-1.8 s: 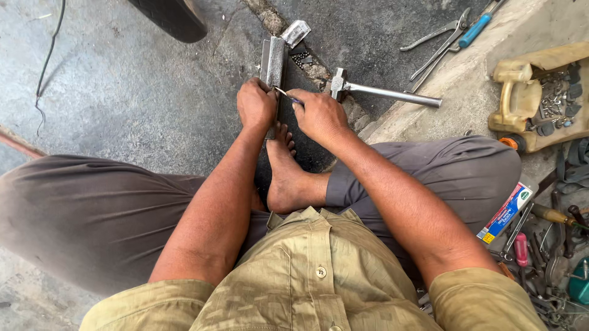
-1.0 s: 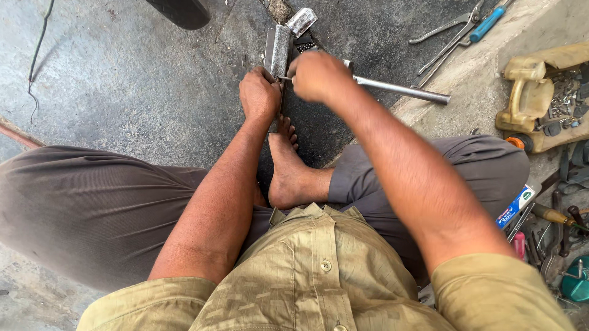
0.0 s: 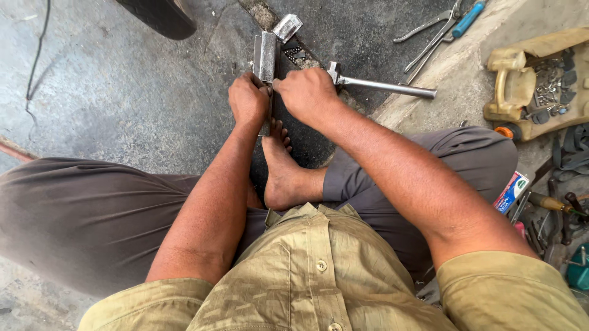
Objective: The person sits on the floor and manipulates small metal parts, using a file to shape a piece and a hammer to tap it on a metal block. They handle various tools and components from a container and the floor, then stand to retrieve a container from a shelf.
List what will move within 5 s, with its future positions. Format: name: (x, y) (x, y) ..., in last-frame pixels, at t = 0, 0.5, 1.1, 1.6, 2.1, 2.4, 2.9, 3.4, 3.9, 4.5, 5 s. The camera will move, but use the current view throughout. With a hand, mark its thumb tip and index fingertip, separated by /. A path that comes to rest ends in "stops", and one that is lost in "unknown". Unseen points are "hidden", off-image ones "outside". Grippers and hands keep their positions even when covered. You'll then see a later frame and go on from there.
purple-handled screwdriver: (283, 84) (288, 92) (286, 89) (275, 77) (292, 94) (290, 91) (286, 86) (286, 82) (287, 78) (287, 86) (285, 84)
right hand: (286, 91)/(283, 86) (295, 103)/(291, 88) (289, 100)/(288, 87) (296, 87)/(285, 79) (307, 101)/(293, 92) (296, 101)/(293, 88) (288, 95)/(285, 83) (290, 84)/(290, 80) (291, 89)/(292, 79) (288, 92)/(288, 82) (287, 90)/(288, 82)

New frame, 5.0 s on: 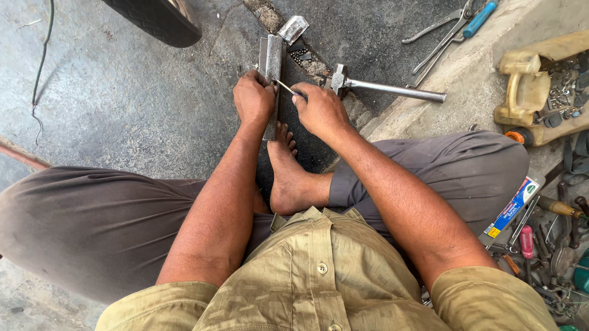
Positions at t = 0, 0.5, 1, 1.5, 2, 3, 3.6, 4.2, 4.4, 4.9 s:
purple-handled screwdriver: (293, 91) (293, 91) (288, 82) (292, 83) (294, 90) (392, 115) (400, 145) (391, 148) (387, 145) (394, 103)
small metal bolt with fitting: (271, 84) (271, 82) (271, 83) (271, 83) (270, 83) (352, 105) (352, 117) (354, 117) (350, 117) (297, 82)
left hand: (273, 88)/(265, 87) (274, 87)/(265, 88) (272, 87)/(265, 87) (271, 86)/(265, 87) (274, 86)/(264, 85) (356, 108)/(351, 106) (349, 118)/(347, 105) (350, 113)/(345, 119) (342, 111)/(340, 115) (290, 84)/(290, 76)
right hand: (294, 97)/(295, 89) (293, 98)/(294, 90) (294, 84)/(294, 81) (296, 89)/(294, 84) (295, 90)/(292, 86) (363, 104)/(355, 106) (367, 119)/(376, 110) (357, 129)/(363, 117) (356, 128)/(361, 118) (378, 107)/(386, 103)

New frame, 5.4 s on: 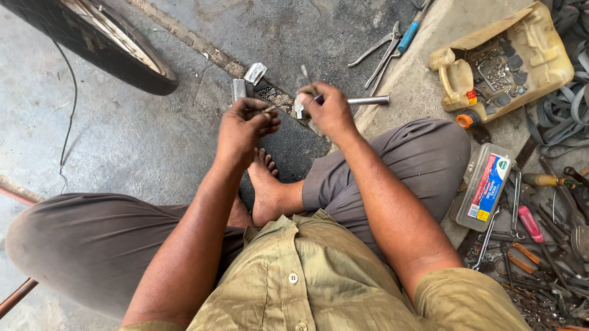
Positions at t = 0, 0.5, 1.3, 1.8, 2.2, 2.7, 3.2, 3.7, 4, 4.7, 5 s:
purple-handled screwdriver: (316, 96) (309, 111) (465, 255) (461, 270) stops
small metal bolt with fitting: (269, 109) (281, 114) hidden hidden (337, 143) (416, 181) (410, 183) (408, 180) (400, 181) (414, 166) (420, 159)
brass-handled scissors: hidden hidden (421, 235) (421, 222) (415, 243) stops
left hand: (266, 112)/(265, 107) (284, 118)/(278, 117) (301, 125)/(302, 128) (305, 140)/(305, 141) (334, 147)/(336, 142) (413, 186)/(415, 181) (409, 186)/(405, 180) (398, 181)/(394, 180) (386, 177)/(383, 178) (412, 167)/(408, 163) (411, 164)/(407, 154)
right hand: (301, 98)/(300, 96) (286, 110)/(289, 102) (454, 253)/(456, 245) (417, 224)/(432, 219) (420, 213)/(429, 212) (435, 204)/(440, 206) (412, 188)/(413, 181) (417, 187)/(421, 180) (417, 194)/(421, 185) (457, 168)/(428, 137) (438, 167)/(430, 148)

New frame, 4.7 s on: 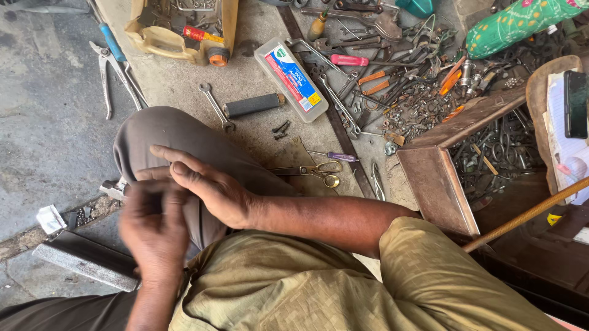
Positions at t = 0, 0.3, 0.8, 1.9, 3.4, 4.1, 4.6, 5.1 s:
left hand: (178, 184)/(171, 185) (172, 185)/(160, 182) (192, 188)/(182, 187) (177, 184)/(160, 171) (190, 186)/(177, 174) (188, 188)/(167, 174) (183, 186)/(157, 173) (186, 192)/(166, 182)
right hand: (178, 166)/(153, 154) (179, 172)/(169, 156) (187, 173)/(180, 163) (187, 172)/(173, 160) (187, 150)/(165, 154) (175, 146)/(158, 155) (182, 142)/(159, 158) (182, 184)/(180, 175)

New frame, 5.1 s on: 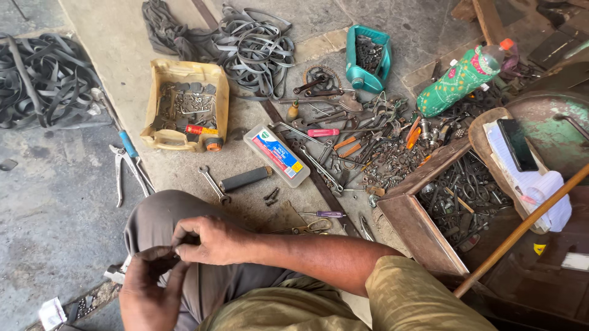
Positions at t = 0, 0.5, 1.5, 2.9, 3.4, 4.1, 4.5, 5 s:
small metal bolt with fitting: (175, 252) (171, 257) (170, 253) (174, 254) (173, 250) (183, 256) (164, 264) (175, 259)
left hand: (186, 260)/(169, 253) (163, 255)/(154, 250) (164, 255)/(162, 247) (162, 254)/(172, 253) (163, 252)/(165, 249) (174, 258)/(177, 251) (145, 255)/(154, 254) (165, 260)/(172, 239)
right hand: (183, 254)/(182, 245) (179, 267)/(178, 256) (179, 263)/(182, 255) (181, 266)/(183, 254) (180, 267)/(186, 257) (194, 262)/(195, 252) (296, 185)/(292, 178) (276, 199)/(272, 192)

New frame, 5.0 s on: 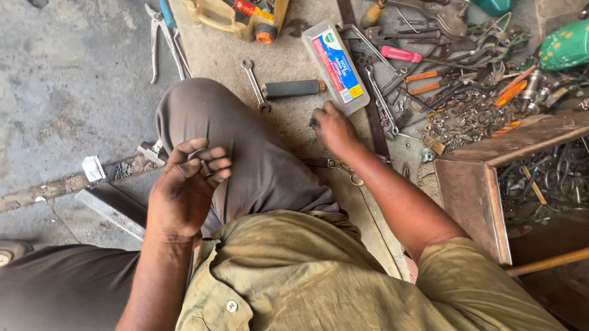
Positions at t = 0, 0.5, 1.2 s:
small metal bolt with fitting: (204, 166) (220, 172) hidden
bunch of small dark bolts: (314, 122) (299, 115) hidden
left hand: (194, 164)/(204, 144) (177, 145)/(224, 141) (66, 207)/(77, 207)
right hand: (319, 125)/(316, 116) (299, 119)/(300, 110) (299, 147)/(298, 133)

